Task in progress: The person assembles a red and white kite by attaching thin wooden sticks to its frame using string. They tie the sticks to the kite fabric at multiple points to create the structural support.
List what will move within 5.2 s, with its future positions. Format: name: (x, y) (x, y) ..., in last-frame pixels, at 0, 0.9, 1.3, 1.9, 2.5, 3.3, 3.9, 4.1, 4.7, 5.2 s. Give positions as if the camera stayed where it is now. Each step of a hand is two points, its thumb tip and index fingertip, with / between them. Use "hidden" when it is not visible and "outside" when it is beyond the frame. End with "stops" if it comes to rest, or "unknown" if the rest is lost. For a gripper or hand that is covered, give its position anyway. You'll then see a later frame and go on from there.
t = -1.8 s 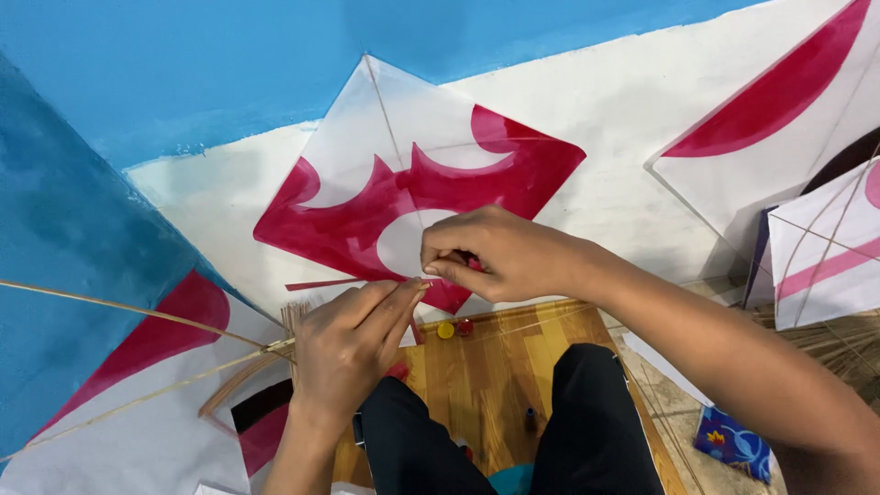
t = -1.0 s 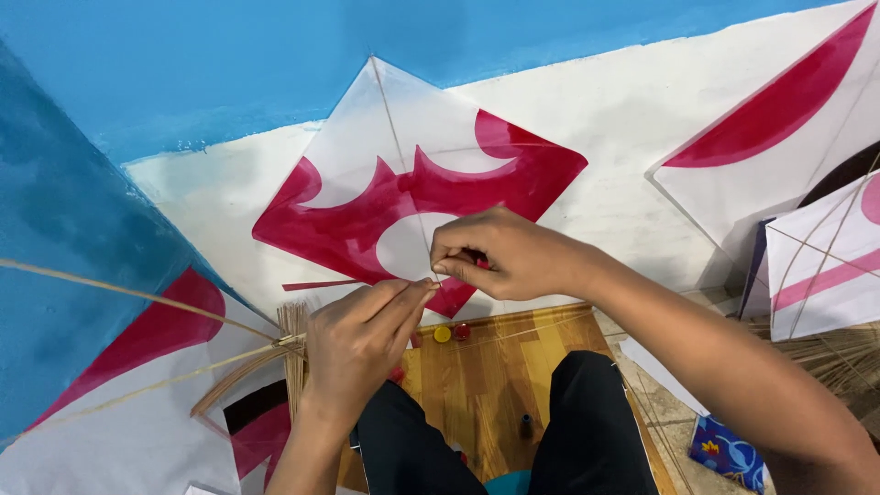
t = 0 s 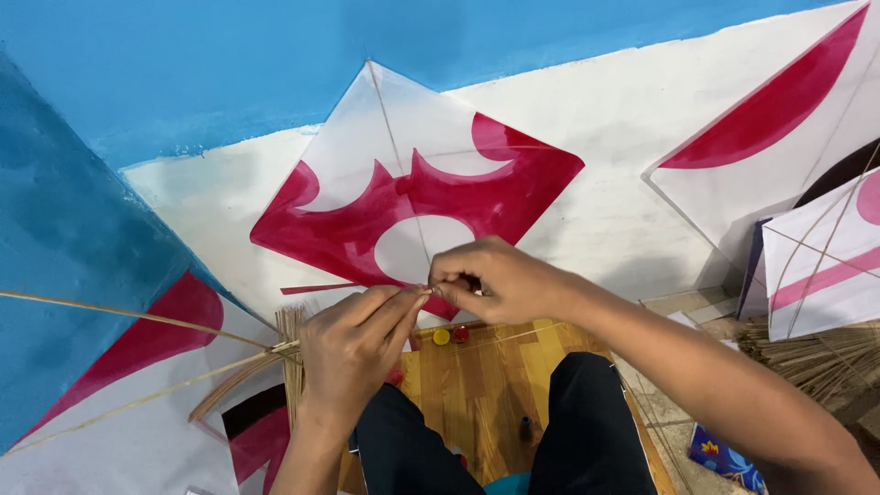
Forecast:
bamboo kite frame with string: (271, 349) (270, 361) (276, 360) (277, 378) (284, 378) (332, 359) (359, 357) (354, 356) (329, 308) (290, 220)
left hand: (423, 295)/(419, 288) (413, 299)/(410, 294) (426, 312)/(421, 308) (412, 314)/(410, 308) (409, 320)/(409, 309) (443, 356)/(442, 333) (316, 359)/(329, 339) (281, 335)/(301, 318) (247, 239)/(268, 228) (338, 343)/(300, 320)
right hand: (441, 291)/(444, 302) (433, 306)/(440, 317) (437, 294)/(442, 303) (430, 310)/(441, 322) (429, 317)/(437, 330) (442, 300)/(431, 301) (468, 259)/(426, 233) (439, 265)/(415, 216) (448, 251)/(439, 250) (450, 210)/(437, 217)

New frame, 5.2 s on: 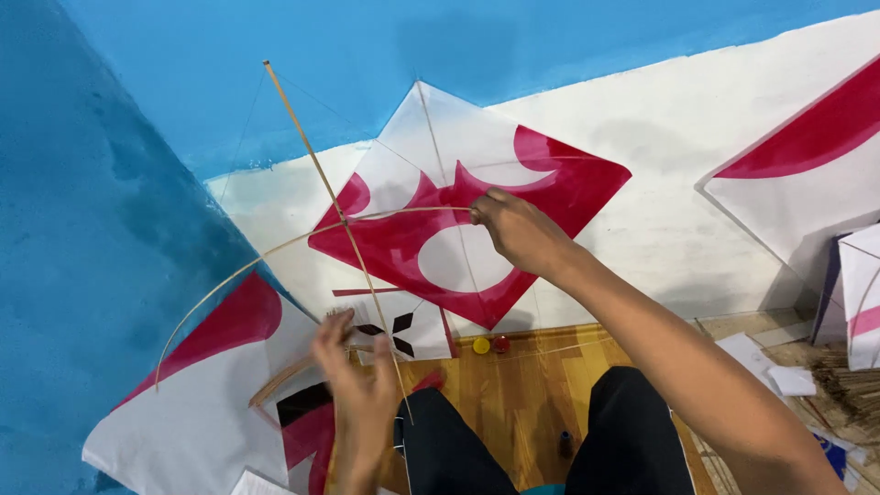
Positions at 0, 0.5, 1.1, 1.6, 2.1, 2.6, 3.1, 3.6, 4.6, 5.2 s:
bamboo kite frame with string: (344, 223) (344, 249) (313, 254) (319, 253) (329, 239) (377, 224) (395, 161) (401, 171) (383, 199) (356, 216)
left hand: (381, 335)/(348, 312) (388, 334)/(399, 324) (369, 337)/(384, 332) (375, 338)/(388, 331) (395, 351)/(367, 332) (435, 417)/(415, 410) (446, 383)/(429, 371) (444, 375)/(455, 366) (437, 388)/(427, 383) (406, 392)/(376, 382)
right hand: (489, 217)/(476, 223) (478, 215)/(465, 209) (534, 211)/(516, 204) (539, 241)/(527, 222) (543, 249)/(530, 260) (588, 237)/(578, 253) (614, 207)/(600, 226) (608, 213)/(592, 227) (578, 227)/(566, 242) (568, 234)/(559, 251)

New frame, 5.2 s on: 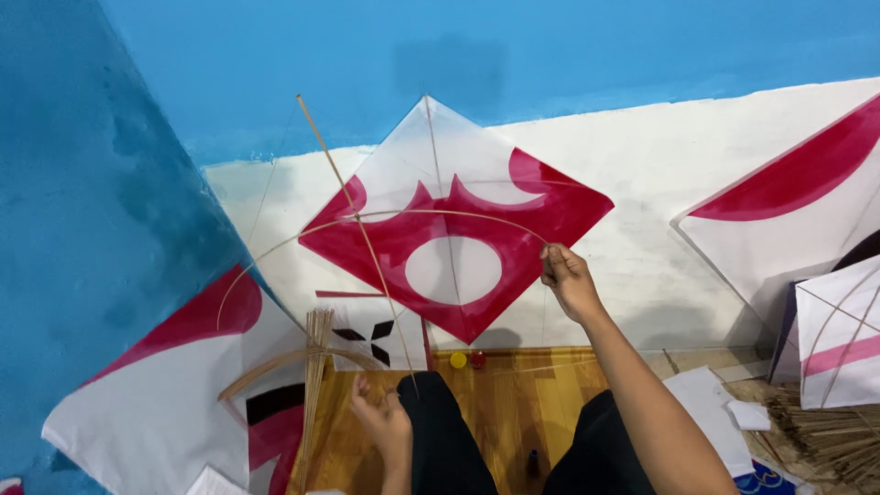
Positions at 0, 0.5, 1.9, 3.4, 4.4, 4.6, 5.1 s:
bamboo kite frame with string: (356, 216) (269, 271) (282, 256) (267, 268) (239, 307) (254, 282) (225, 342)
left hand: (388, 390)/(359, 378) (503, 267)/(489, 238) (465, 243)/(478, 243) (435, 254)/(451, 252) (481, 277)/(484, 273) (472, 273)/(477, 267) (493, 275)/(501, 270)
right hand: (550, 249)/(541, 264) (531, 251)/(518, 263) (530, 261)/(518, 281) (526, 265)/(515, 275) (519, 266)/(510, 277) stops

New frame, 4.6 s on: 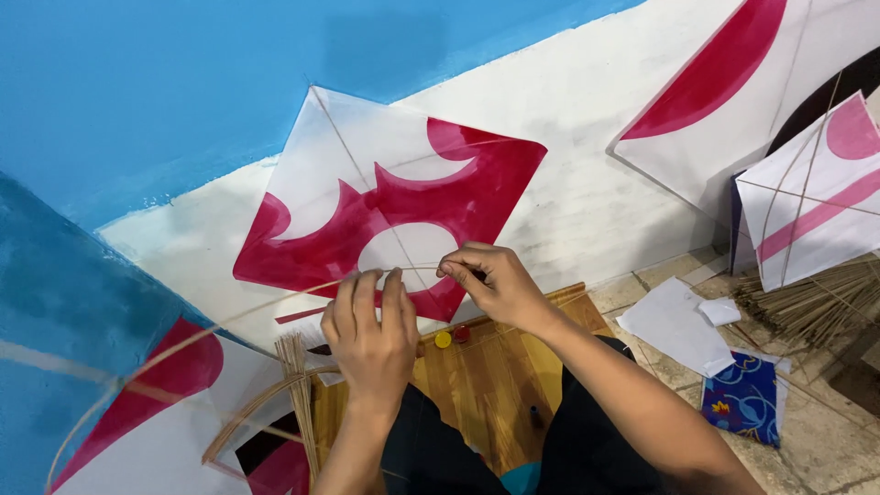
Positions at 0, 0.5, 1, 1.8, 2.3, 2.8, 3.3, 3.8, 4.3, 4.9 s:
bamboo kite frame with string: (118, 385) (92, 476) (109, 393) (87, 439) (102, 410) (87, 443) (87, 454) (86, 447) (100, 412) (107, 402)
left hand: (395, 283)/(399, 276) (418, 281)/(425, 274) (408, 284)/(418, 278) (410, 284)/(416, 282) (414, 293)/(417, 291) (410, 291)/(415, 291) (410, 296)/(414, 293) (409, 301)/(413, 298) (406, 302)/(409, 299) (391, 303)/(408, 299)
right hand: (445, 263)/(437, 275) (443, 268)/(434, 280) (441, 275)/(432, 280) (436, 274)/(424, 283) (433, 279)/(421, 290) (432, 287)/(423, 284) (432, 296)/(430, 294) (434, 291)/(428, 291) (429, 294)/(423, 295) (428, 307)/(424, 311)

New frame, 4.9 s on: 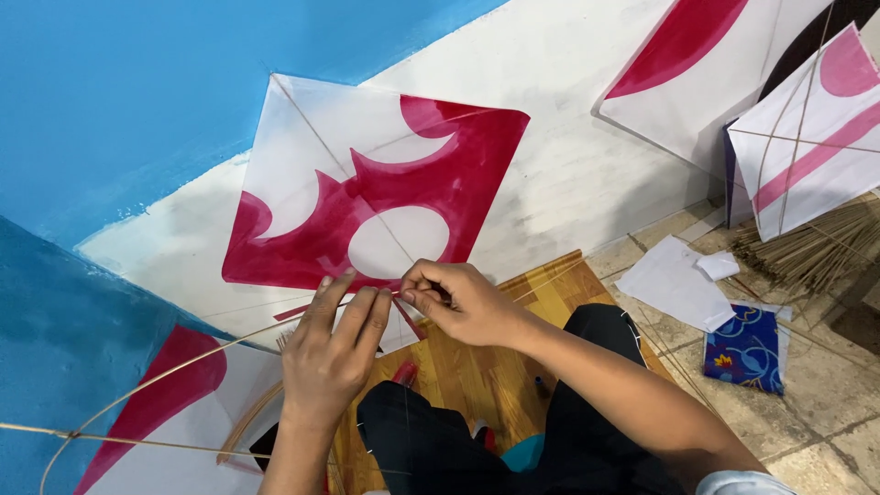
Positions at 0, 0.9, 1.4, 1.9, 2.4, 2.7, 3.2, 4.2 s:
bamboo kite frame with string: (73, 435) (75, 428) (73, 428) (74, 423) (62, 450) (56, 470) (52, 482) (41, 487)

